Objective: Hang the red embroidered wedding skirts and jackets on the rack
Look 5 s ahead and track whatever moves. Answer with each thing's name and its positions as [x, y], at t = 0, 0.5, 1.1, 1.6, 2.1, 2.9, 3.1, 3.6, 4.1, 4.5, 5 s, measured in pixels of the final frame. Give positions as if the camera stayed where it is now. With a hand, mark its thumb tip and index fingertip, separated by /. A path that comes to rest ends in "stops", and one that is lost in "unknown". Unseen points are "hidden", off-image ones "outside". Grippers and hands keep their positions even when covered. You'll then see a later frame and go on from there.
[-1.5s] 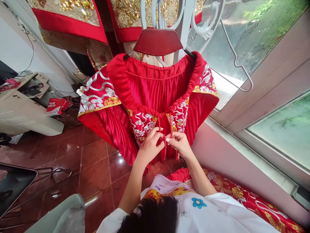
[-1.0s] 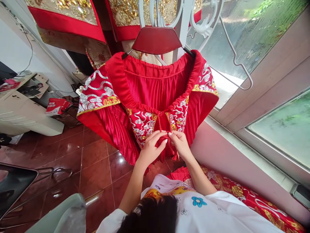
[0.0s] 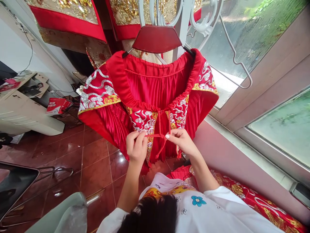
red embroidered pleated skirt: [152, 111] [153, 113] [153, 113] [156, 116] [158, 118] [160, 118] [161, 118] [161, 119] [163, 123] [168, 122] [165, 121]
left hand: [143, 134]/[145, 131] [134, 126]/[133, 125] [117, 147]/[119, 140] [50, 119]/[37, 125] [153, 117]/[149, 113] [164, 104]/[164, 107] [164, 106]/[164, 106] [158, 97]/[156, 106] [126, 91]/[128, 97] [144, 92]/[141, 101] [145, 69]/[137, 89]
right hand: [164, 136]/[173, 142] [163, 138]/[173, 144] [175, 130]/[177, 132] [201, 98]/[199, 99] [179, 102]/[173, 92] [174, 105]/[172, 106] [169, 105]/[170, 107] [183, 92]/[187, 95] [198, 82]/[196, 84] [190, 91]/[189, 92] [185, 72]/[185, 83]

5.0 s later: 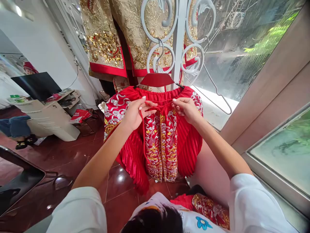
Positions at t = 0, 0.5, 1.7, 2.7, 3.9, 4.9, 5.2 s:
red embroidered pleated skirt: [157, 135] [154, 131] [156, 127] [157, 125] stops
left hand: [145, 98]/[139, 109] [135, 100]/[133, 107] [160, 99]/[159, 100] [152, 107]/[152, 110] [152, 104]/[149, 101] [153, 100]/[151, 94] [151, 95]/[151, 95]
right hand: [173, 100]/[176, 107] [181, 102]/[184, 107] [164, 96]/[158, 94] [169, 102]/[170, 102] [179, 105]/[174, 101] [185, 98]/[178, 103] [182, 88]/[177, 95]

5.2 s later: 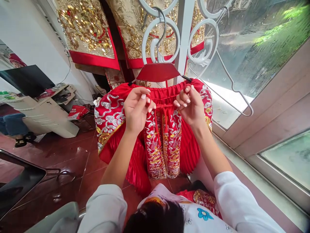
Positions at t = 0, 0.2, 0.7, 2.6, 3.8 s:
red embroidered pleated skirt: [159, 131] [158, 132] [156, 131] [155, 132] [154, 137]
left hand: [149, 95]/[150, 94] [144, 90]/[144, 89] [130, 105]/[134, 98] [138, 101]/[136, 94] [142, 86]/[140, 102]
right hand: [191, 85]/[183, 93] [193, 78]/[191, 91] [202, 89]/[197, 93] unknown

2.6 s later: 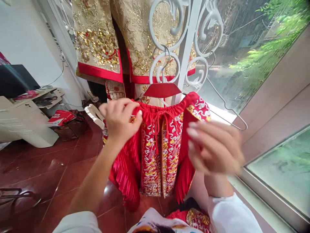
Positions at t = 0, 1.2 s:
left hand: [142, 114]/[141, 107] [149, 102]/[146, 115]

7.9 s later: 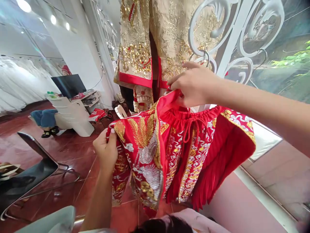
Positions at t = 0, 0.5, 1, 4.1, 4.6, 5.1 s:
red embroidered wedding jacket: [138, 152] [141, 157] [150, 153] [140, 131] [145, 135] [149, 142]
left hand: [113, 130]/[117, 134] [118, 129]/[119, 138] [160, 119]/[157, 111] [149, 104]/[145, 105] [151, 113]/[150, 110] [152, 119]/[148, 119]

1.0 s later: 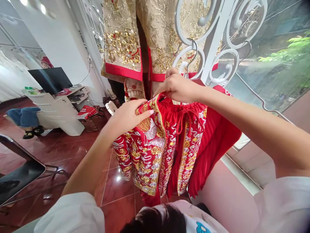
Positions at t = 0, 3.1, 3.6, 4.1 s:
red embroidered wedding jacket: [140, 146] [131, 125] [134, 128] [139, 136]
left hand: [149, 112]/[147, 104] [139, 96]/[135, 99] [140, 106]/[141, 104] [142, 112]/[139, 113]

